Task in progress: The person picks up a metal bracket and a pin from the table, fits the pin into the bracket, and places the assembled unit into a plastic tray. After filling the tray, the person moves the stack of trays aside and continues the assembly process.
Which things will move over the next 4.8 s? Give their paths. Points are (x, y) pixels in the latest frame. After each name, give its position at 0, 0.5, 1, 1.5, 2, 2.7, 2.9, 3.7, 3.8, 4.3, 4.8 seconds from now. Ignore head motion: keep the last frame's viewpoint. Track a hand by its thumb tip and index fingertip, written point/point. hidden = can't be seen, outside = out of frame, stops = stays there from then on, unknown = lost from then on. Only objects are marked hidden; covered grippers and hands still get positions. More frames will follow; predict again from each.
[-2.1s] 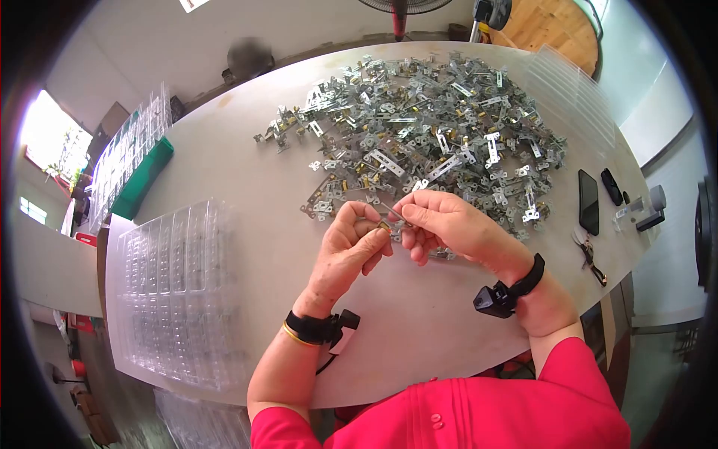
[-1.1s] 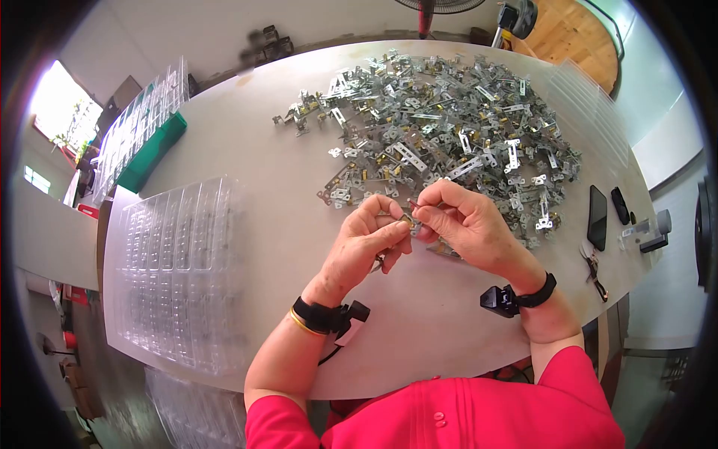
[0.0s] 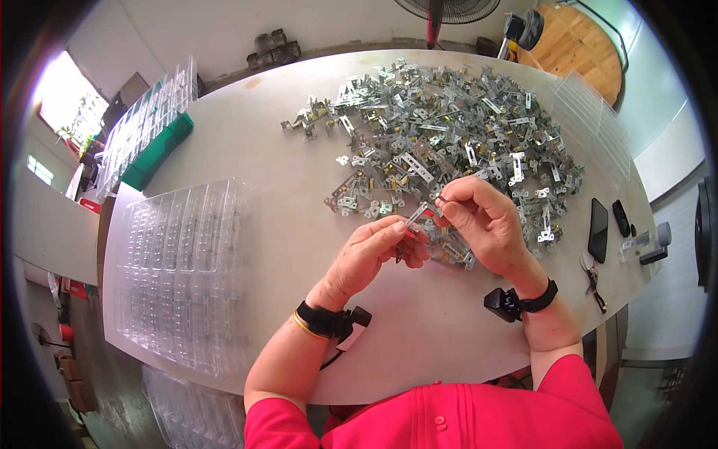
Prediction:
thin metal pin: (441, 200) (447, 188) (397, 181) (412, 269) (324, 252) (410, 239) (529, 163) (389, 186) (389, 190) (389, 201) (411, 165)
slotted metal bracket: (414, 219) (410, 226) (408, 253) (413, 223) (429, 233) (450, 248) (457, 252) (376, 191) (380, 193) (380, 202) (406, 199)
left hand: (400, 221)/(422, 236) (405, 226)/(411, 223) (410, 232)/(416, 229) (409, 226)/(418, 224) (411, 249)/(419, 230) (462, 279)/(481, 285) (453, 261)/(463, 269) (384, 206)/(372, 195) (388, 207)/(375, 194) (385, 209)/(374, 195) (405, 220)/(413, 206)
right hand: (446, 209)/(446, 206) (449, 197)/(450, 194) (408, 199)/(396, 195) (422, 250)/(425, 247) (341, 255)/(355, 230) (402, 232)/(419, 214) (507, 173)/(515, 153) (405, 192)/(413, 191) (404, 195)/(411, 194) (404, 200)/(410, 199) (423, 165)/(425, 166)

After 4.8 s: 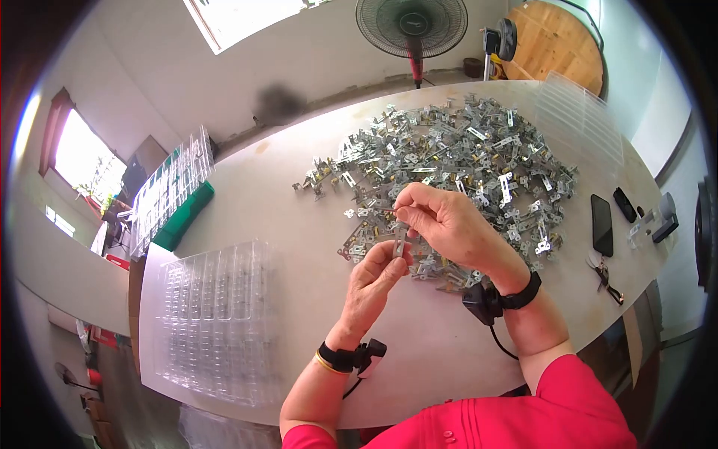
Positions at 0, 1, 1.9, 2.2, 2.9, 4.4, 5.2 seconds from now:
thin metal pin: (395, 213) (407, 198) (391, 215) (374, 245) (349, 289) (345, 296) (344, 301)
slotted metal bracket: (399, 241) (406, 218) (281, 239) (179, 290) (231, 354) (252, 334) (138, 350)
left hand: (401, 258)/(407, 246) (409, 235)/(399, 226) (276, 221)/(276, 219) (174, 272)/(171, 271) (233, 369)/(227, 366) (254, 345)/(252, 345) (141, 350)/(139, 352)
right hand: (404, 212)/(407, 212) (413, 191)/(413, 191) (400, 211)/(402, 210) (379, 246)/(380, 247) (364, 287)/(365, 282) (360, 294)/(363, 287) (358, 298)/(362, 295)

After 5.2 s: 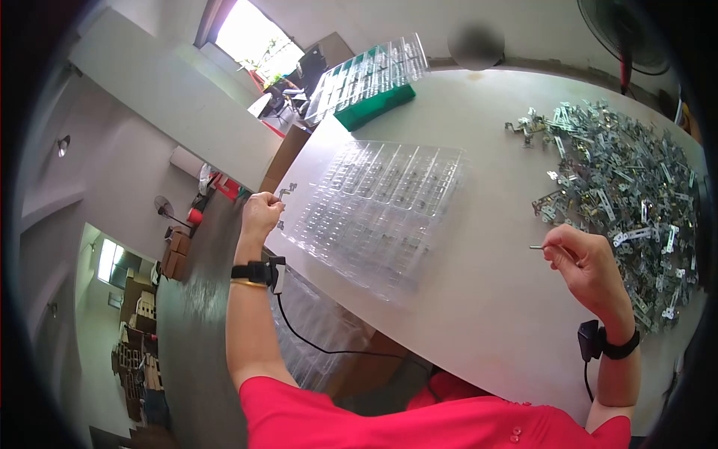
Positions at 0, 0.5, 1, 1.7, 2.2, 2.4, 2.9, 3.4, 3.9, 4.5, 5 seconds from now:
thin metal pin: (537, 247) (515, 264) (506, 268) (518, 309) (502, 312) (505, 312) (510, 316) (511, 316) (521, 311) (621, 263) (659, 230)
slotted metal bracket: (282, 200) (297, 199) (304, 209) (303, 212) (303, 212) (303, 212) (303, 212) (303, 212) (303, 212) (303, 212) hidden
left hand: (283, 202)/(279, 202) (293, 205)/(293, 203) (298, 211)/(298, 210) (294, 220)/(277, 228) (302, 239)/(298, 237) (303, 239)/(303, 242) (289, 227)/(293, 229) (293, 235)/(298, 236) (291, 238)/(293, 240) (268, 219)/(268, 218) (618, 261)/(626, 224)
right hand: (550, 251)/(554, 250) (526, 265)/(528, 263) (518, 270)/(519, 264) (529, 314)/(529, 309) (513, 315)/(514, 310) (516, 316)/(515, 310) (521, 321)/(521, 315) (522, 321)/(524, 316) (531, 317)/(533, 312) (626, 265)/(622, 271) (660, 234)/(655, 237)

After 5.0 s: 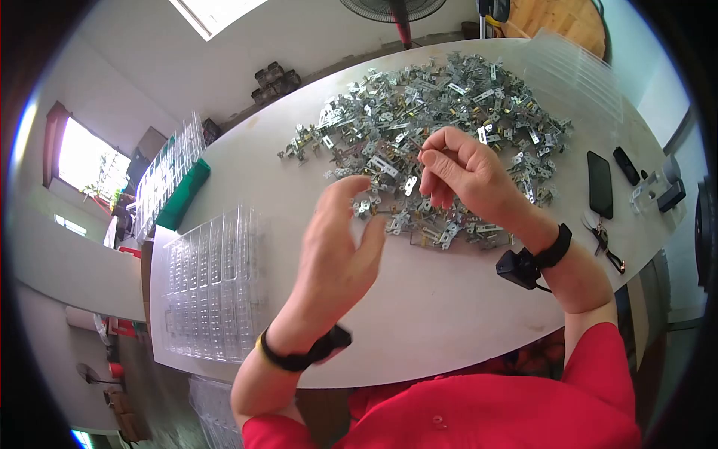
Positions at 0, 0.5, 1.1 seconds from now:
thin metal pin: (423, 152) (462, 145) (441, 167)
slotted metal bracket: hidden (410, 181) (364, 195)
left hand: (376, 218)/(364, 181) (417, 184)/(404, 172) (353, 180)/(360, 185)
right hand: (425, 154)/(425, 161) (472, 154)/(468, 161) (448, 176)/(445, 180)

